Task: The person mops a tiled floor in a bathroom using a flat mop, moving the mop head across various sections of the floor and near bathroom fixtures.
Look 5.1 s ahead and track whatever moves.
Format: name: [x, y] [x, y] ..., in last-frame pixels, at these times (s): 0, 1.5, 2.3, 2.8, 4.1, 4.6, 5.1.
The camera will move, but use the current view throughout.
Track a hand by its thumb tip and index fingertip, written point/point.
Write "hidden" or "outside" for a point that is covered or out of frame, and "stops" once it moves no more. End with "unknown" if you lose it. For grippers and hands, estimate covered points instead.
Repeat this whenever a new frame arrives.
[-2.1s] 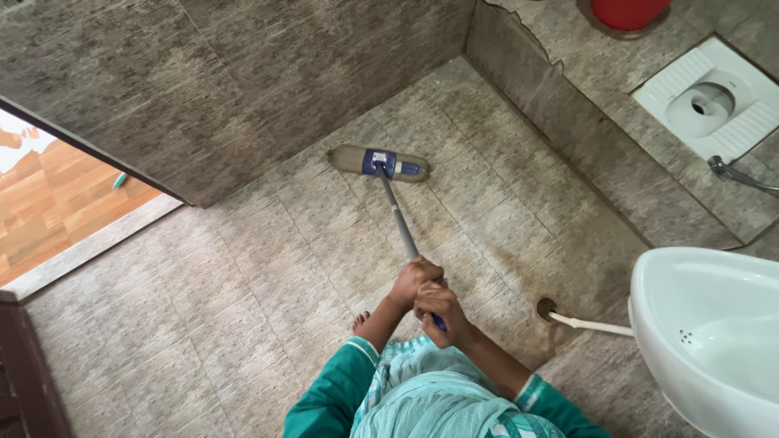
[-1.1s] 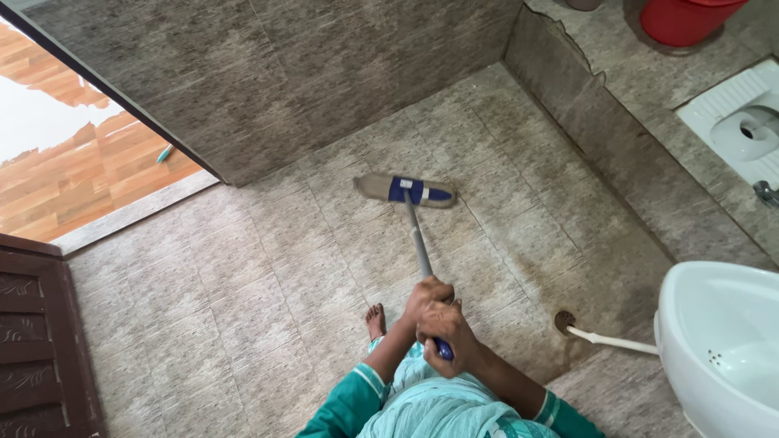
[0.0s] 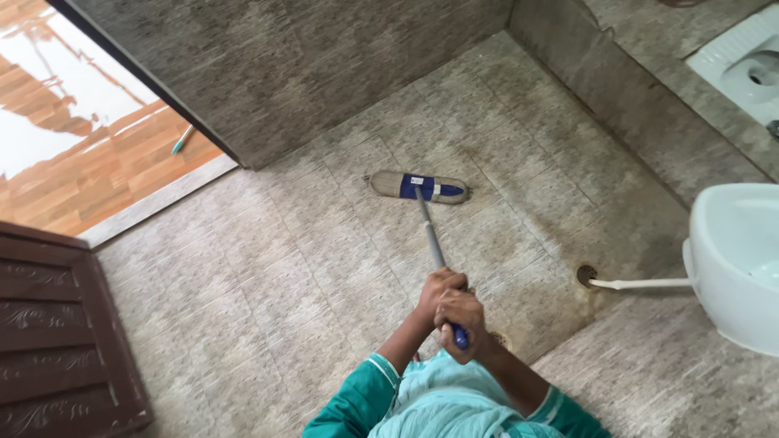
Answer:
flat mop with grey pole and blue head: [428, 225] [408, 227] [406, 233] [404, 217] [402, 235] [404, 237] [406, 221]
left hand: [473, 291]/[459, 293] [450, 299]/[441, 301] [446, 298]/[432, 302] [437, 293]/[431, 290] [439, 307]/[427, 310] [444, 301]/[432, 306] [433, 294]/[425, 297]
right hand: [445, 327]/[445, 326] [419, 335]/[418, 333] [412, 332]/[408, 331] [410, 321]/[406, 320] [407, 342]/[407, 343] [412, 335]/[409, 337] [403, 330]/[400, 329]

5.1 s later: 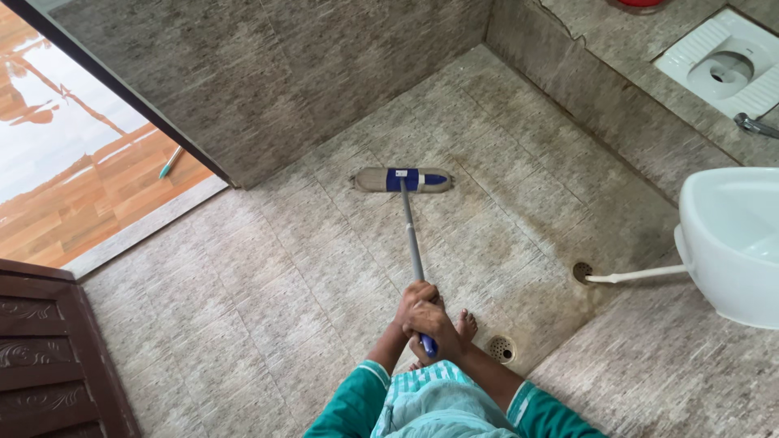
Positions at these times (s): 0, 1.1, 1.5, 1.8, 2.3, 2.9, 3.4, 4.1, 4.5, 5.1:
flat mop with grey pole and blue head: [410, 225] [413, 237] [414, 218] [410, 220] [410, 221] [413, 244] [411, 220] [409, 220] [409, 241] [412, 238]
left hand: [441, 296]/[433, 300] [458, 305]/[448, 311] [452, 269]/[444, 271] [446, 276]/[440, 285] [435, 295]/[429, 295] [452, 318]/[444, 321] [456, 288]/[451, 291] [446, 293]/[440, 293] [449, 315]/[441, 317] [451, 305]/[441, 309]
right hand: [417, 333]/[415, 332] [431, 345]/[429, 344] [427, 290]/[427, 294] [421, 313]/[417, 314] [413, 324]/[409, 321] [428, 360]/[426, 358] [434, 318]/[431, 321] [423, 323]/[419, 323] [424, 350]/[422, 349] [429, 343]/[425, 343]

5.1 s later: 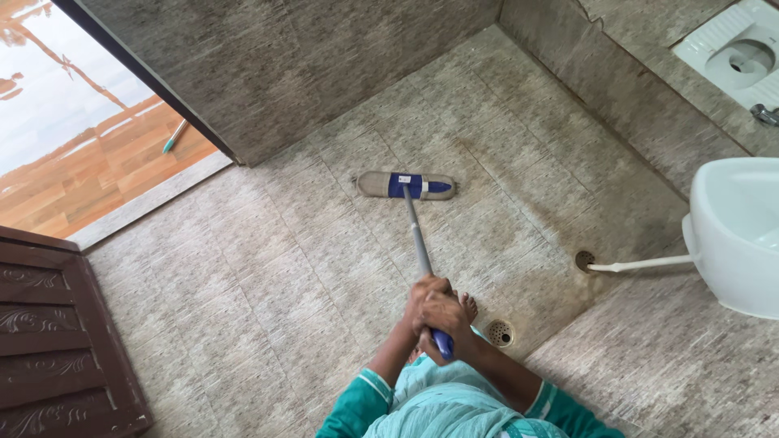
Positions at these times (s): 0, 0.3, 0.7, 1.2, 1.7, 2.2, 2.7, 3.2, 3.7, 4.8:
flat mop with grey pole and blue head: [415, 226] [415, 220] [413, 230] [406, 214] [410, 247] [405, 233] [408, 241] [421, 278] [413, 245] [418, 274]
left hand: [452, 295]/[442, 299] [451, 298]/[446, 296] [466, 290]/[460, 294] [449, 290]/[443, 286] [461, 324]/[451, 327] [445, 306]/[435, 311] [446, 311]/[437, 316] [477, 362]/[466, 366] [447, 313]/[441, 315] [485, 350]/[485, 336]
right hand: [428, 331]/[424, 331] [425, 327]/[422, 324] [445, 323]/[442, 325] [432, 318]/[427, 317] [437, 366]/[434, 367] [419, 349]/[415, 348] [422, 356]/[422, 352] [461, 428]/[456, 424] [432, 366]/[426, 359] [473, 409]/[470, 412]

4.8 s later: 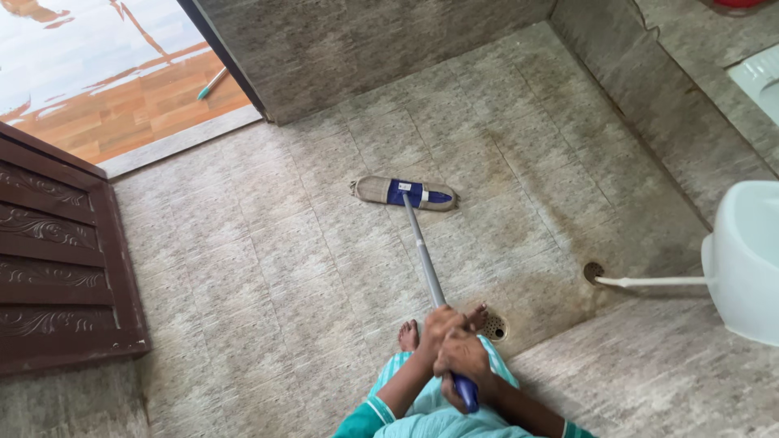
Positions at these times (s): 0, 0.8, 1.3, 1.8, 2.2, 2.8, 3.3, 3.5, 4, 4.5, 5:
flat mop with grey pole and blue head: [420, 242] [416, 240] [408, 207] [414, 251] [408, 203] [412, 229] [413, 231] [410, 236] [407, 207] [419, 227] [423, 232]
left hand: [472, 328]/[474, 314] [475, 326]/[472, 321] [441, 289]/[439, 287] [466, 339]/[459, 338] [443, 277]/[439, 275] [448, 316]/[442, 314] [457, 312]/[447, 312] [451, 315]/[441, 318] [437, 281]/[434, 279] [453, 313]/[450, 311] [463, 310]/[458, 311]
right hand: [448, 373]/[444, 375] [448, 370]/[448, 368] [417, 321]/[416, 316] [442, 381]/[443, 380] [422, 303]/[418, 302] [420, 357]/[422, 349] [431, 348]/[427, 347] [424, 354]/[422, 351] [412, 321]/[412, 314] [425, 352]/[427, 341] [437, 353]/[435, 352]

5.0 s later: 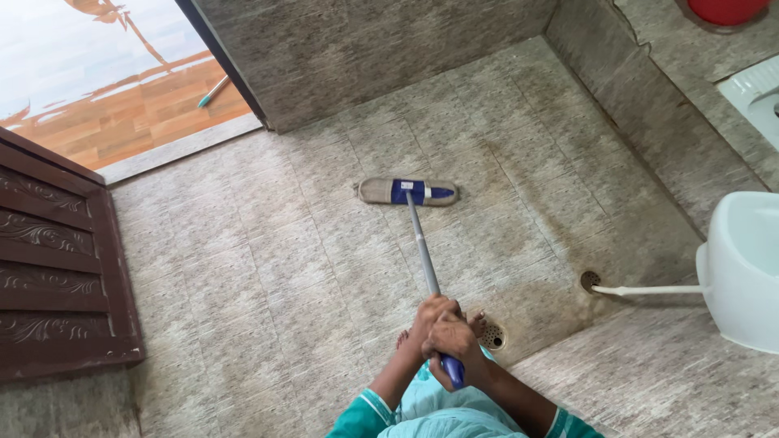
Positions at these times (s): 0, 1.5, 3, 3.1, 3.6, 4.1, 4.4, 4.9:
flat mop with grey pole and blue head: [420, 237] [420, 221] [414, 217] [416, 222] [412, 230] [411, 235] [404, 233] [411, 232]
left hand: [459, 315]/[454, 316] [460, 296]/[456, 297] [453, 298]/[449, 295] [465, 299]/[459, 302] [465, 315]/[459, 317] [452, 319]/[446, 318] [438, 325]/[435, 322] [452, 314]/[448, 314]
right hand: [434, 358]/[432, 357] [437, 332]/[436, 328] [433, 323]/[431, 323] [439, 330]/[436, 329] [442, 345]/[442, 344] [432, 356]/[431, 355] [416, 361]/[415, 359] [430, 356]/[428, 352]

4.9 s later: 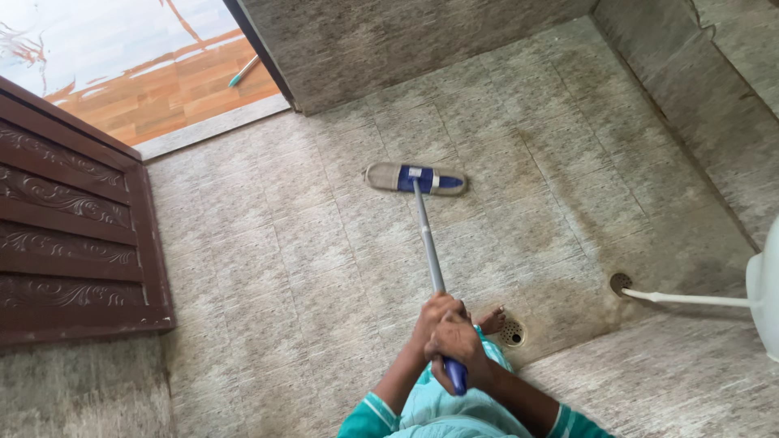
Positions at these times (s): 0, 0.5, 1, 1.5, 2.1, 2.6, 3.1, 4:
flat mop with grey pole and blue head: [426, 229] [418, 204] [426, 235] [425, 222] [424, 218] [429, 248] [424, 208] [425, 220]
left hand: [465, 316]/[460, 315] [443, 288]/[440, 287] [467, 326]/[464, 322] [456, 313]/[452, 310] [455, 301]/[452, 300] [473, 339]/[468, 335] [461, 278]/[452, 278] [453, 303]/[450, 302]
right hand: [437, 360]/[434, 356] [420, 323]/[418, 316] [443, 363]/[442, 360] [434, 352]/[429, 349] [428, 336]/[429, 333] [456, 378]/[451, 378] [434, 307]/[429, 306] [427, 341]/[427, 336]

